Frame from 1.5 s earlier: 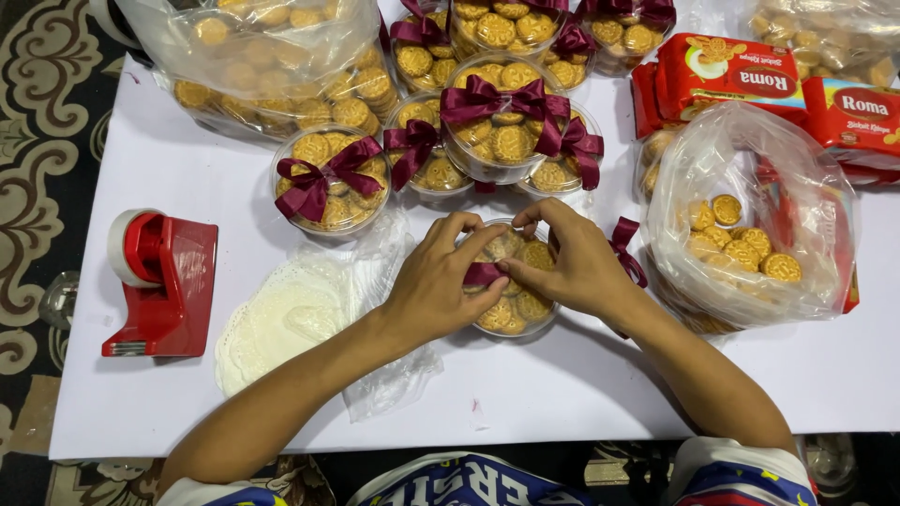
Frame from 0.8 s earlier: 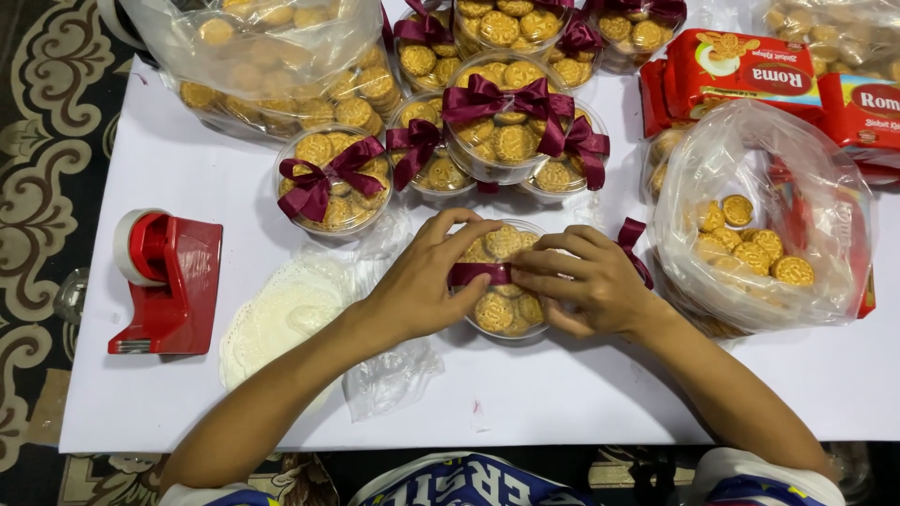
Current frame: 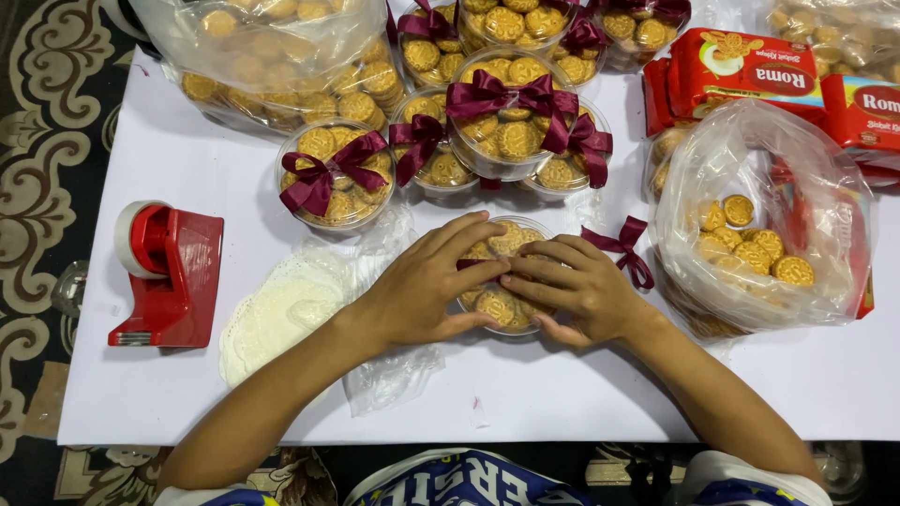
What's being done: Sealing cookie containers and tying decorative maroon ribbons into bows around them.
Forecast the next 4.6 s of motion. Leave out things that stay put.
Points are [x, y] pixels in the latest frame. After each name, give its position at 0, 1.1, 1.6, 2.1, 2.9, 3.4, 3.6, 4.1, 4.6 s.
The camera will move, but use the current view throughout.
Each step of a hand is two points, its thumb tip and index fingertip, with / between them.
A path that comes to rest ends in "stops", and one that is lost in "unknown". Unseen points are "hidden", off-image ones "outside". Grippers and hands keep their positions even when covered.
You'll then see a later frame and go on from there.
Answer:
maroon ribbon strip: [475, 266] [504, 273] [503, 272] [476, 272] [472, 270] [471, 271] [469, 271] [473, 271] [481, 267]
piece of clear tape: hidden hidden hidden hidden hidden [137, 347] [137, 344] [161, 354] [499, 208]
left hand: [496, 323]/[504, 268] [496, 335]/[496, 281] [497, 335]/[502, 280] [83, 307]/[96, 282] [134, 320]/[136, 323] [143, 354]/[151, 356] [150, 349]/[160, 348] [161, 371]/[175, 341] [505, 273]/[503, 199]

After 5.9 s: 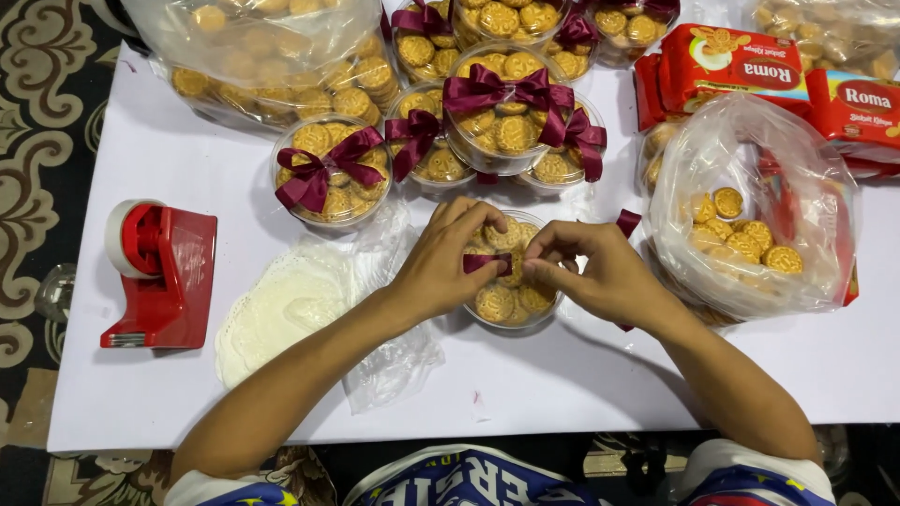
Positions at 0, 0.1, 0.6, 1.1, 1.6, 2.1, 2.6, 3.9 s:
left hand: [500, 269]/[504, 231] [499, 268]/[497, 246] [495, 269]/[496, 261] [490, 275]/[494, 268] [487, 275]/[492, 263] [491, 275]/[481, 256] [491, 275]/[480, 260] [513, 316]/[500, 284]
right hand: [525, 267]/[524, 261] [517, 275]/[518, 269] [521, 275]/[520, 270] [518, 280]/[513, 270] [513, 284]/[507, 272] [510, 284]/[505, 250] [506, 256]/[514, 226] [579, 283]/[580, 272]

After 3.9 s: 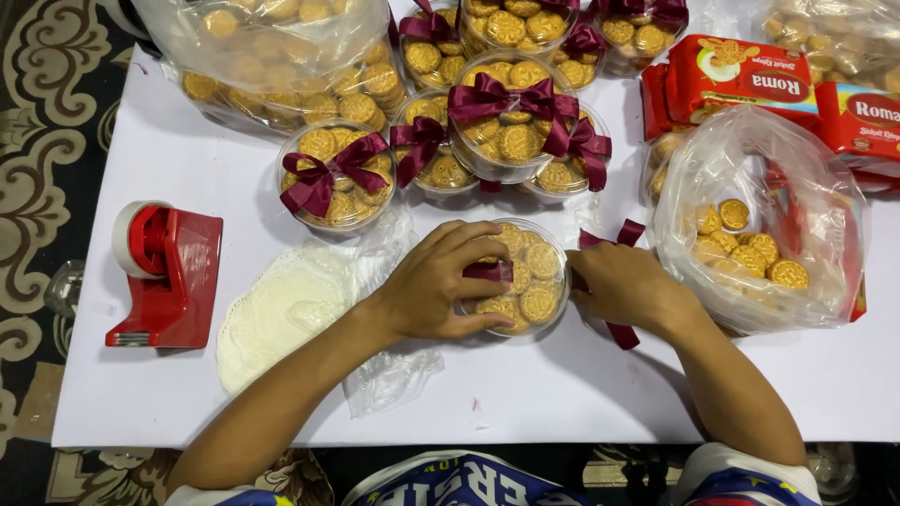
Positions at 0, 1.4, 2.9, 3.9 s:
maroon ribbon strip: [487, 270] [600, 329] [587, 265] [485, 273]
left hand: [513, 325]/[501, 293] [517, 369]/[595, 253] [530, 361]/[519, 222] [496, 337]/[501, 216]
right hand: [581, 292]/[582, 281] [594, 271]/[597, 275] [618, 249]/[617, 229] [516, 268]/[502, 246]

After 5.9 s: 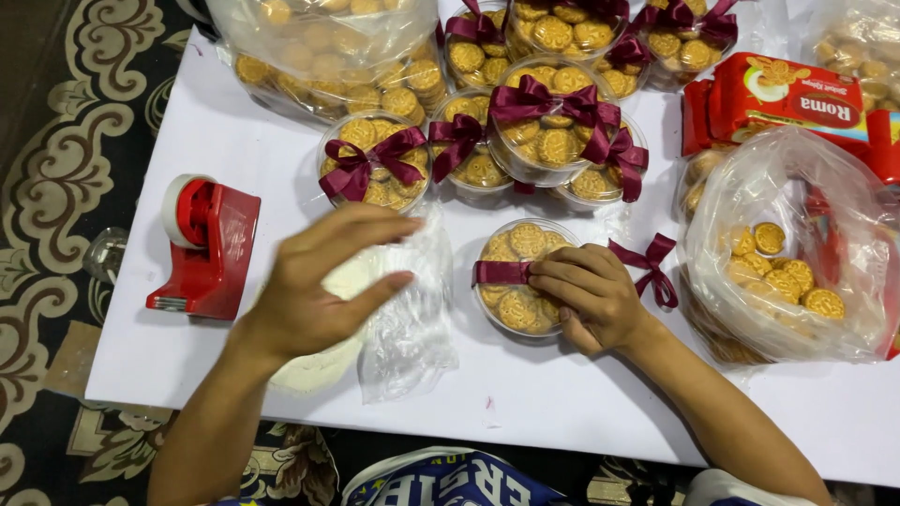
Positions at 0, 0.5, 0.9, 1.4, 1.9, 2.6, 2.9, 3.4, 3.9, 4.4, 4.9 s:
maroon ribbon strip: [503, 273] [501, 271] [498, 269] [498, 270] [496, 270] [496, 269] [499, 269] [512, 270] [535, 269] [534, 273] [514, 270]
piece of clear tape: hidden hidden hidden [173, 312] [174, 311] [181, 314] [169, 337] [496, 216] [523, 199] [528, 214] [531, 268]
left hand: [421, 280]/[422, 226] [172, 268]/[189, 269] [161, 274]/[163, 272] [172, 321]/[175, 322] [180, 318]/[181, 319] [199, 320]/[198, 325] [162, 328]/[180, 335] [513, 280]/[501, 209] [530, 273]/[526, 192] [527, 274]/[527, 200] [533, 274]/[526, 204]
right hand: [563, 307]/[533, 282] [556, 301]/[534, 278] [555, 299]/[534, 278] [555, 299]/[534, 279] [554, 300]/[534, 279] [554, 298]/[533, 279] [551, 303]/[530, 279] [557, 303]/[536, 277] [561, 298]/[539, 281] [530, 220]/[530, 183] [534, 277]/[538, 270]

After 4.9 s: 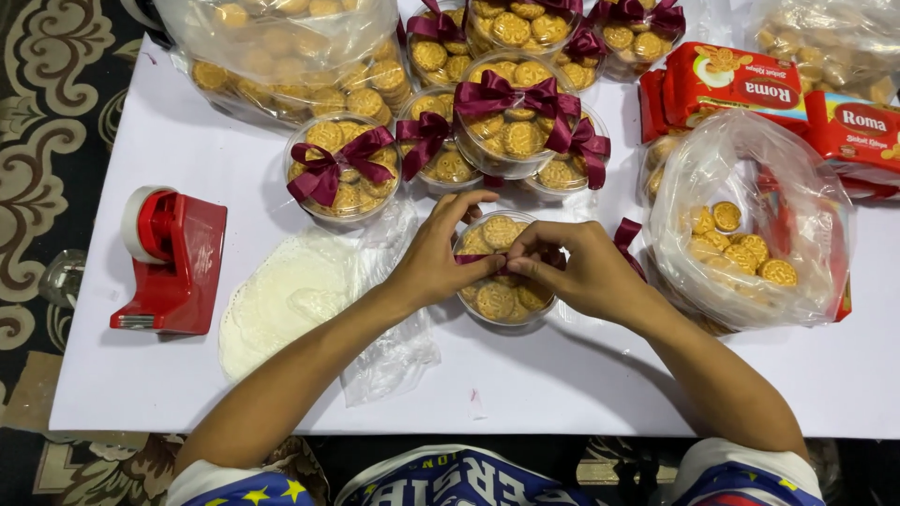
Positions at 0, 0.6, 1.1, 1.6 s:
right hand: [510, 268]/[512, 260] [505, 279]/[503, 269] [503, 286]/[504, 257] [503, 261]/[504, 248]

